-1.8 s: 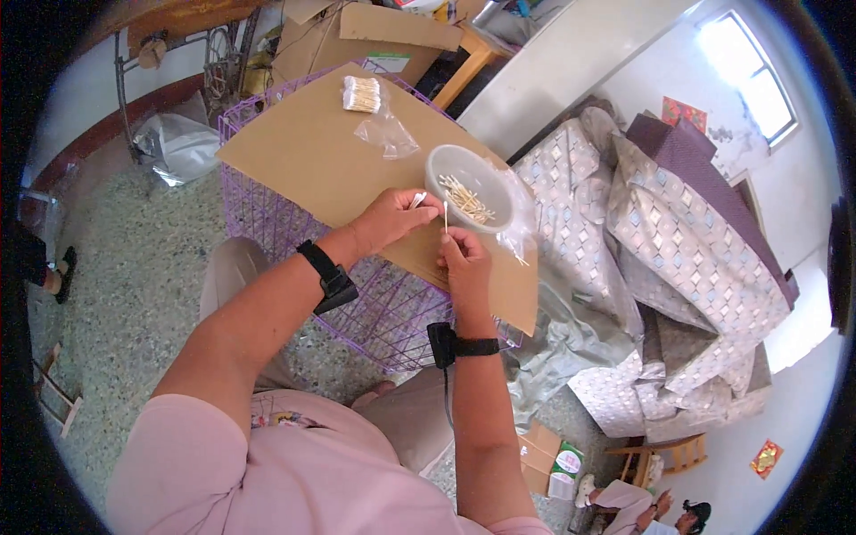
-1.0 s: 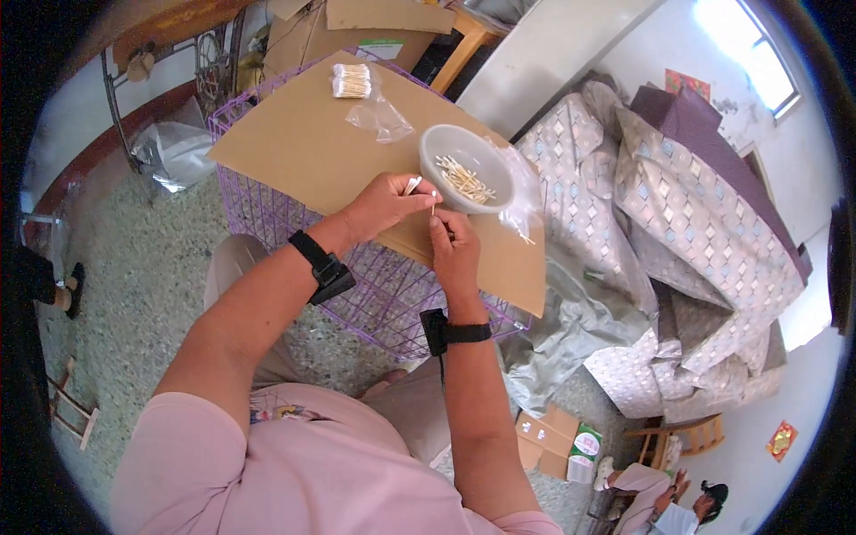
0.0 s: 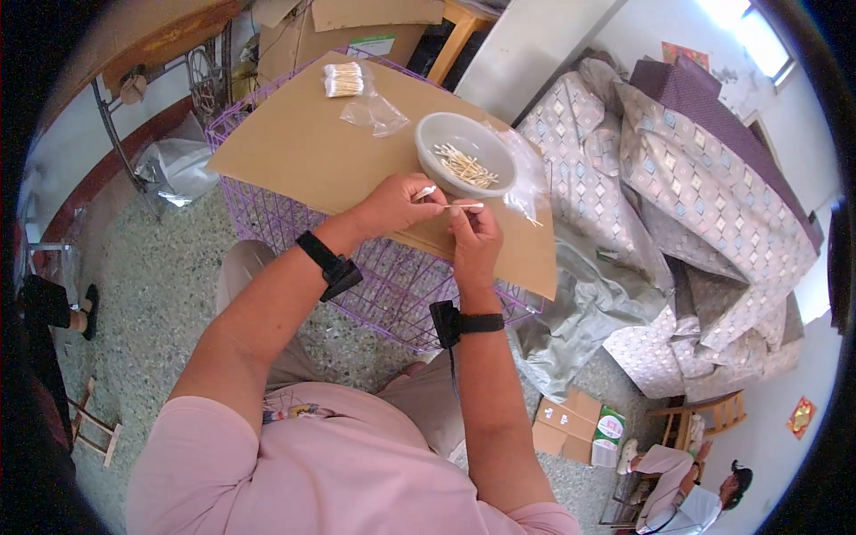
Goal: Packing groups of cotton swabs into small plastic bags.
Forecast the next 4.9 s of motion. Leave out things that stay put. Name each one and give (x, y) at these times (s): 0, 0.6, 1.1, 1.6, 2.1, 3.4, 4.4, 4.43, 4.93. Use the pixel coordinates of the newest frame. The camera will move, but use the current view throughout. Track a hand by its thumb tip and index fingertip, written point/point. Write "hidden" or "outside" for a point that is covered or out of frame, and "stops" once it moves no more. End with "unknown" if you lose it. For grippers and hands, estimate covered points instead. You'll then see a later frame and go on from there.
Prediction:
small bunch of cotton swabs: (424, 193) (416, 182) (414, 182) (414, 182) (419, 186) (431, 191) (436, 202) (436, 202) (444, 207)
wooden cotton swab: (463, 206) (440, 204) (436, 206) (435, 206) (438, 204) hidden hidden hidden hidden
right hand: (455, 208)/(456, 209) (437, 212)/(438, 214) (432, 215)/(437, 217) (433, 214)/(437, 216) (433, 213)/(438, 217) (432, 213)/(434, 210) (444, 213)/(448, 186) (444, 212)/(449, 186) (444, 213)/(453, 197)

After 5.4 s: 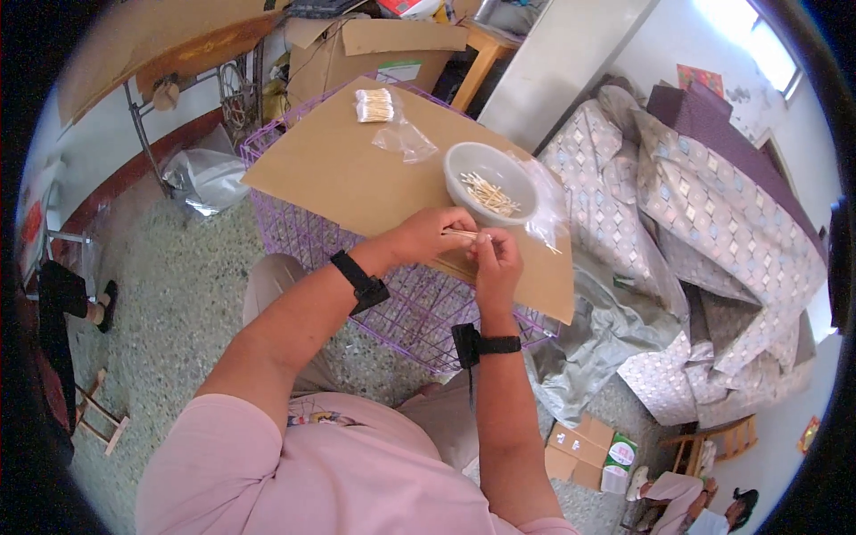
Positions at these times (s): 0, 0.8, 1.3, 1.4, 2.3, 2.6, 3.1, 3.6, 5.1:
small bunch of cotton swabs: (461, 234) (461, 231) (455, 229) (454, 230) (455, 230) (456, 225) (453, 227) (456, 226) (441, 237)
small clear plastic bag: (404, 140) (404, 140) (419, 148) (421, 150) (414, 153) (423, 201) (436, 214) (437, 219) (423, 232)
left hand: (469, 241)/(469, 234) (458, 225)/(455, 225) (409, 157)/(405, 143) (413, 160)/(409, 146) (408, 159)/(402, 159) (418, 205)/(413, 204) (431, 216)/(425, 216) (426, 231)/(416, 230) (444, 210)/(439, 215)
right hand: (482, 236)/(482, 234) (475, 236)/(472, 235) (469, 236)/(466, 236) (468, 236)/(466, 235) (468, 235)/(466, 235) (470, 233)/(467, 234) (466, 234)/(465, 233) (468, 230)/(468, 230) (456, 240)/(457, 237)

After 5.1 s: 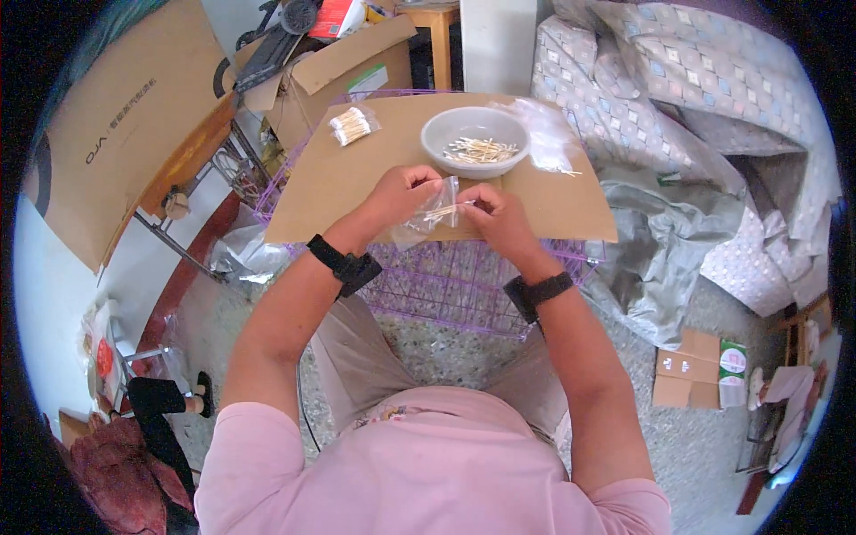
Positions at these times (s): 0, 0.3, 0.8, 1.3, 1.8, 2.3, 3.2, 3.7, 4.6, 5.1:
small bunch of cotton swabs: (444, 211) (438, 211) (427, 204) (424, 214) (436, 240) (408, 215) (355, 175) stops
small clear plastic bag: (428, 214) (427, 219) (419, 220) (420, 219) (439, 225) (427, 201) (364, 166) stops
left hand: (440, 185)/(439, 192) (446, 191)/(447, 200) (430, 169)/(445, 181) (432, 165)/(448, 177) (450, 166)/(467, 178) (452, 161)/(452, 165) (381, 139)/(378, 130) (430, 179)/(431, 177) (427, 177)/(429, 181) (439, 186)/(441, 189)
right hand: (462, 208)/(463, 205) (457, 209)/(459, 202) (461, 197)/(456, 174) (477, 207)/(470, 185) (497, 203)/(498, 196) (497, 216)/(494, 196) (518, 210)/(520, 205) (481, 149)/(484, 143) (479, 165)/(478, 168) (483, 121)/(483, 124)

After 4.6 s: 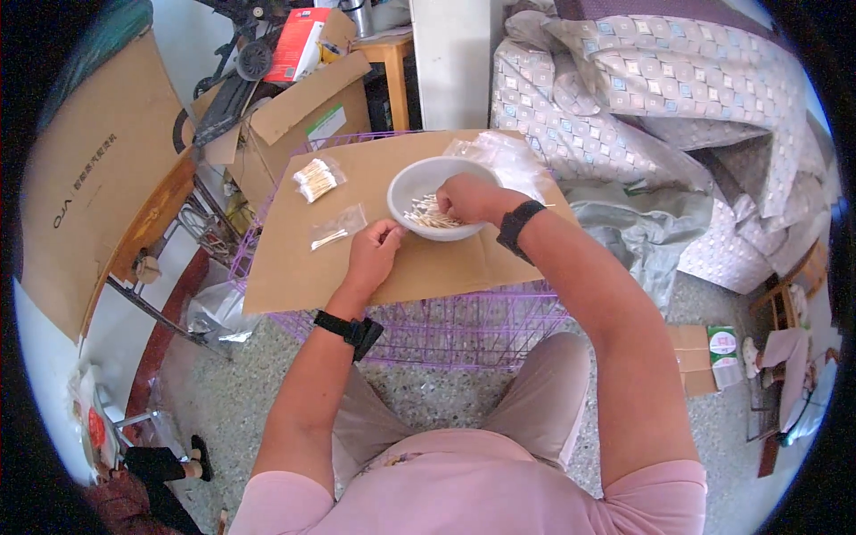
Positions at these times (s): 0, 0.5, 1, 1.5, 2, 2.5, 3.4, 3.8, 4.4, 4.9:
wooden cotton swab: hidden (447, 183) (469, 196) (435, 214) (426, 231) (418, 231) (434, 236) (429, 237) (421, 242) (417, 245)
left hand: (401, 230)/(403, 234) (415, 240)/(416, 241) (409, 236)/(413, 240) (415, 238)/(414, 240) (410, 236)/(412, 237) (403, 232)/(405, 230) (418, 245)/(418, 243) (421, 250)/(417, 249) (409, 237)/(416, 233) (410, 238)/(416, 235)
right hand: (452, 210)/(451, 213) (454, 167)/(454, 170) (488, 174)/(486, 174) (460, 205)/(457, 200) (447, 228)/(446, 224) (434, 237)/(433, 238) (435, 242)/(437, 239) (427, 244)/(427, 242) (420, 249)/(422, 247) (416, 254)/(420, 251)

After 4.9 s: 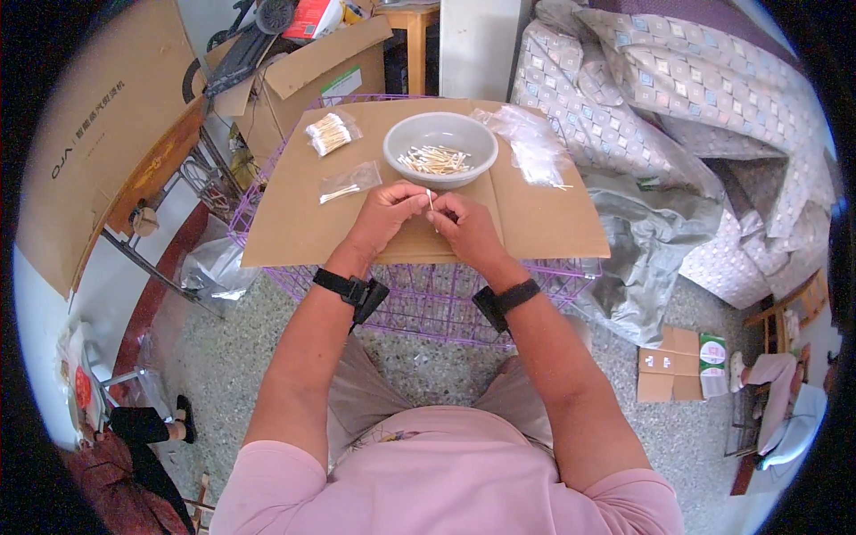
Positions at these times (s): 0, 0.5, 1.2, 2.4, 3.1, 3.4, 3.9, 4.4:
wooden cotton swab: (432, 209) (429, 208) (429, 207) (411, 198) (403, 191) (408, 191) (411, 189) (424, 196)
left hand: (426, 200)/(431, 198) (423, 199)/(429, 198) (424, 198)/(429, 198) (404, 184)/(415, 189) (419, 187)/(427, 188) (424, 189)/(433, 191) (430, 191)/(435, 183) (436, 198)/(446, 182)
right hand: (430, 217)/(434, 214) (430, 216)/(434, 213) (430, 216)/(435, 213) (435, 211)/(437, 211) (441, 163)/(443, 158) (445, 174)/(445, 172) (454, 171)/(454, 169) (467, 156)/(468, 155)

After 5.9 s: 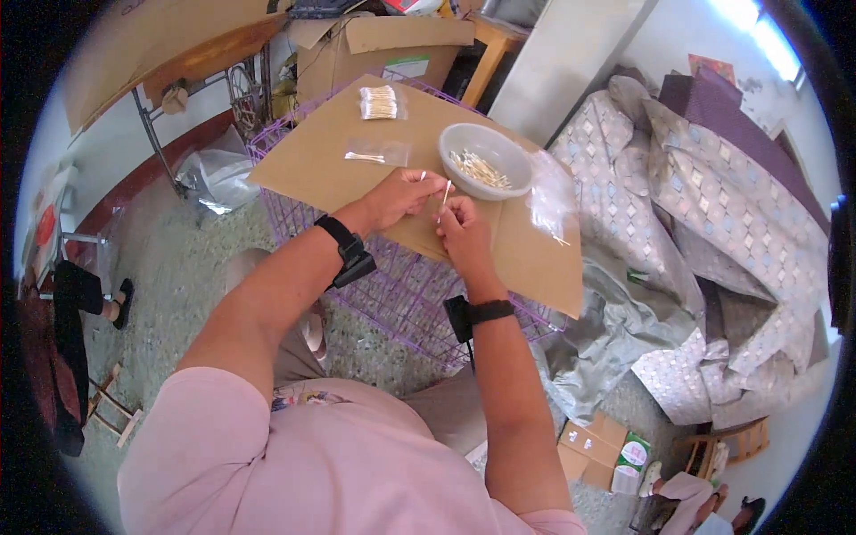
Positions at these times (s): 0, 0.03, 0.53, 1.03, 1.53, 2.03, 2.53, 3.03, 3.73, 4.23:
wooden cotton swab: (421, 177) (423, 176) (425, 180) (425, 184) (435, 208) (424, 195) (420, 193) (420, 193) (414, 183) (413, 179)
wooden cotton swab: (444, 199) (445, 199) (445, 199) (449, 203) (465, 215) (445, 219) (442, 210) (440, 208) (434, 191) (428, 179)
left hand: (441, 179)/(448, 191) (441, 180)/(448, 193) (445, 189)/(451, 196) (446, 196)/(451, 200) (450, 223)/(448, 222) (445, 207)/(452, 208) (441, 205)/(448, 207) (441, 201)/(447, 206) (432, 182)/(438, 199) (428, 176)/(442, 184)
right hand: (442, 208)/(442, 213) (442, 208)/(442, 213) (440, 212)/(444, 213) (447, 219)/(451, 222) (465, 218)/(465, 218) (445, 221)/(447, 225) (442, 222)/(445, 222) (441, 226)/(447, 226) (459, 216)/(457, 214) (465, 168)/(472, 161)

